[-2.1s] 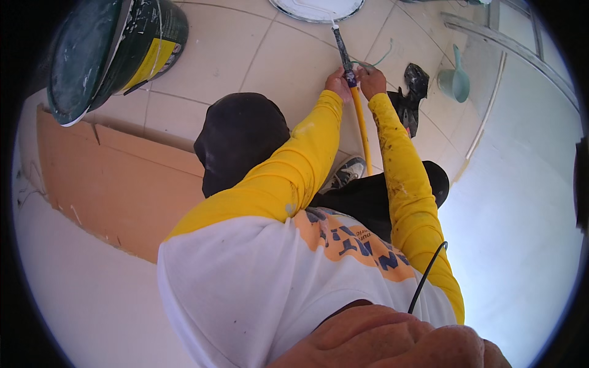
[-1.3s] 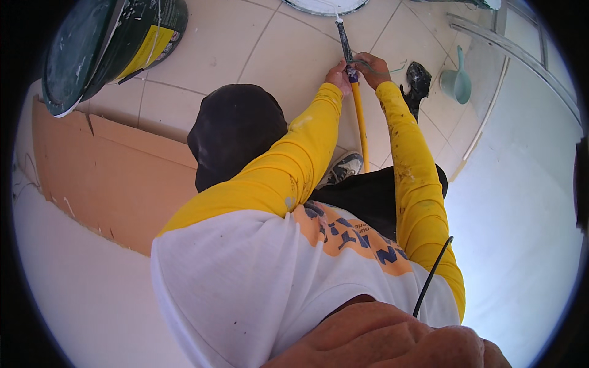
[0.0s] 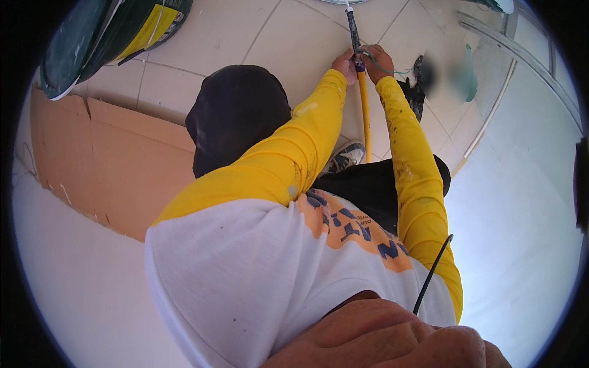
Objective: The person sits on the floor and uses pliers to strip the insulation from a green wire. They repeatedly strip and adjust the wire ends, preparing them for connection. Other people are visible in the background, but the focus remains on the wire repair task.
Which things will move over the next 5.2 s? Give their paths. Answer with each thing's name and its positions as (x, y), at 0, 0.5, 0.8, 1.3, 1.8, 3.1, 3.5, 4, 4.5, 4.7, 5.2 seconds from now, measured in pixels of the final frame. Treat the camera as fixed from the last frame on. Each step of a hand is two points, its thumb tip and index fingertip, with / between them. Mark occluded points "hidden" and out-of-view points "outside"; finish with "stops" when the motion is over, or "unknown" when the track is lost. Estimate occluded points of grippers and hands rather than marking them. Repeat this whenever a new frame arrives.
green wire: (377, 66) (383, 41) (360, 44) (369, 46) (377, 60) (363, 48) (368, 52) (364, 47) (379, 43) (382, 42) (379, 65)
paint roller with yellow pole: (365, 110) (366, 111) (366, 110) (365, 110) (365, 110) (366, 110) (367, 109) (368, 112) (369, 111) (369, 111) (364, 81)
right hand: (360, 55)/(360, 48) (368, 53)/(366, 49) (371, 52)/(367, 48) (362, 53)/(363, 49) (358, 53)/(361, 49) (360, 44)/(357, 45) (363, 48)/(363, 51) (366, 70)/(363, 62) (383, 53)/(382, 47) (384, 50)/(385, 47) (369, 77)/(377, 69)

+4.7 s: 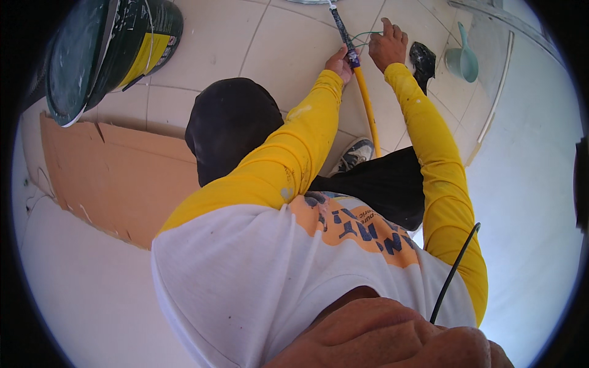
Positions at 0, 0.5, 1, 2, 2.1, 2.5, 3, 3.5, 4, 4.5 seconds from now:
green wire: (370, 33) (371, 57) (377, 44) (339, 7) (330, 27) (398, 65) (451, 78) (470, 78) (509, 54) (522, 114)
red-handled pliers: (412, 115) (412, 115) (412, 115) (412, 115) (412, 115) (412, 115) (412, 115) (404, 104) (450, 116) (535, 147)
paint roller with yellow pole: (368, 105) (359, 75) (368, 104) (366, 103) (374, 110) stops
left hand: (343, 45)/(349, 47) (344, 46)/(351, 49) (340, 45)/(350, 46) (342, 52)/(335, 49) (345, 53)/(335, 48) (387, 46)/(386, 30) (449, 77)/(441, 71) (467, 47)/(463, 51) (503, 46)/(494, 52) unknown
right hand: (374, 41)/(374, 38) (363, 71)/(370, 61) (358, 45)/(367, 43) (357, 44)/(357, 42) (372, 54)/(372, 52) (431, 62)/(430, 57) (465, 82)/(456, 74) (393, 113)/(407, 102) (442, 122)/(444, 106) (498, 156)/(512, 123)

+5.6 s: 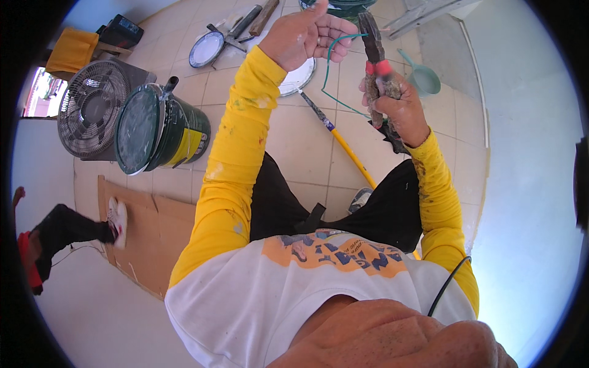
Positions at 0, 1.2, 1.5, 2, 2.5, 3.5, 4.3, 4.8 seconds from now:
green wire: (326, 83) (322, 81) (379, 37) (358, 175) (353, 81) (344, 195) (384, 200) (329, 225)
red-handled pliers: (378, 70) (376, 69) (380, 72) (410, 70) (402, 137) (439, 159) (434, 205) (428, 219)
left hand: (324, 7)/(350, 29) (358, 45)/(354, 39) (364, 44)/(357, 43) (378, 91)/(376, 98) (375, 89)/(368, 89) (398, 153)/(392, 154) (398, 197)/(393, 191) (395, 200)/(391, 198)
right hand: (376, 101)/(366, 76) (374, 103)/(369, 86) (374, 101)/(377, 85) (400, 45)/(410, 42) (384, 153)/(375, 134) (401, 114)/(410, 110) (401, 159)/(412, 156) (402, 158)/(412, 162)

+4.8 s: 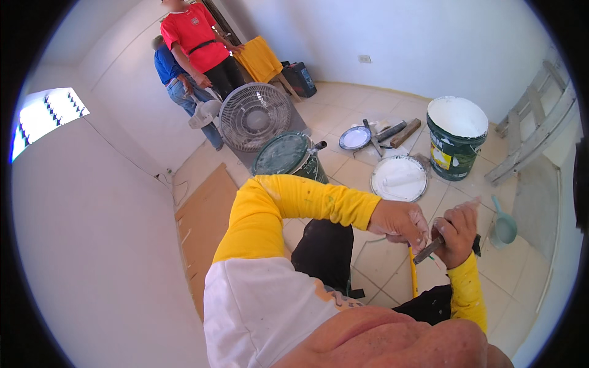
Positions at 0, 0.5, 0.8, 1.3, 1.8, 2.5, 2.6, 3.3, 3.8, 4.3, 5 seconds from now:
green wire: (368, 242) (393, 169) (369, 239) (409, 262) (410, 266) (448, 191) (442, 200) (410, 138) (474, 209) (440, 193) (424, 156)
red-handled pliers: (436, 243) (419, 251) (426, 238) (442, 245) (449, 248) (458, 268) (461, 265) (449, 219) (467, 219) (441, 240) (400, 188)
left hand: (420, 244)/(418, 247) (412, 224)/(410, 218) (411, 235)/(410, 242) (433, 223)/(432, 227) (438, 219)/(438, 226) (437, 192)/(439, 196) (437, 192)/(439, 195) (437, 194)/(447, 189) (452, 205)/(454, 209) (430, 203)/(431, 197) (412, 158)/(417, 155)
right hand: (438, 229)/(442, 224) (407, 251)/(409, 245) (425, 234)/(428, 224) (431, 252)/(439, 236) (446, 255)/(452, 227) (459, 277)/(466, 257) (460, 273)/(467, 255) (435, 236)/(449, 213) (465, 208)/(473, 196) (444, 231)/(439, 221) (394, 189)/(398, 180)

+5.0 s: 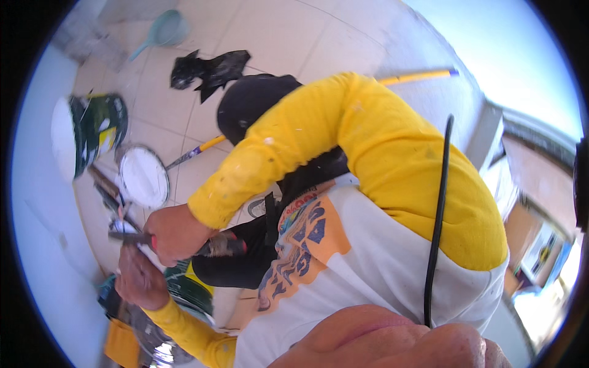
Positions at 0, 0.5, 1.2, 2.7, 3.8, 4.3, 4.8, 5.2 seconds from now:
green wire: (122, 233) (108, 246) (113, 231) (103, 261) (122, 238) (138, 241) (162, 236) (170, 205)
red-handled pliers: (166, 243) (184, 199) (137, 203) (142, 209) (182, 208) (182, 211) (193, 222) (193, 217)
left hand: (133, 248)/(126, 239) (155, 215)/(146, 212) (116, 243)/(125, 236) (124, 228)/(116, 227) (162, 218)/(154, 216) (162, 230)/(165, 227) (159, 254)/(172, 246) (153, 244)/(172, 253)
right hand: (171, 254)/(160, 248) (166, 225)/(174, 220) (144, 220)/(135, 215) (163, 221)/(147, 209) (193, 228)/(185, 217) (183, 229)/(181, 219) (184, 234)/(190, 224) (186, 233)/(195, 218)

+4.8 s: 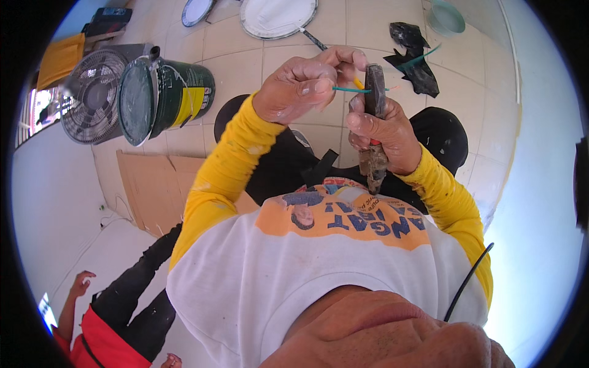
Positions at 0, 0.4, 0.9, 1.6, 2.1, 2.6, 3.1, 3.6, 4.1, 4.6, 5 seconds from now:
green wire: (354, 89) (392, 97) (417, 144) (379, 117) (391, 92) (336, 154) (301, 156) (307, 50) (337, 102) (351, 118) (316, 88)
red-handled pliers: (374, 131) (374, 127) (373, 151) (388, 144) (386, 122) (384, 55) (378, 77) (371, 130) (385, 143) (392, 158) (367, 143)
left hand: (321, 85)/(326, 102) (303, 63)/(302, 99) (336, 94)/(326, 123) (366, 118)/(367, 100) (366, 107)/(364, 103) (353, 79)/(354, 82) (352, 84)/(355, 89) (351, 95)/(348, 88) (324, 84)/(334, 117) (339, 117)/(356, 136) (305, 65)/(327, 70)
right hand: (351, 118)/(358, 121) (350, 120)/(363, 125) (347, 149)/(350, 143) (367, 155)/(373, 137) (379, 141)/(378, 114) (361, 34)/(358, 20) (364, 55)/(364, 42) (352, 112)/(352, 108) (372, 125)/(368, 124) (407, 110)/(392, 118) (360, 144)/(355, 116)

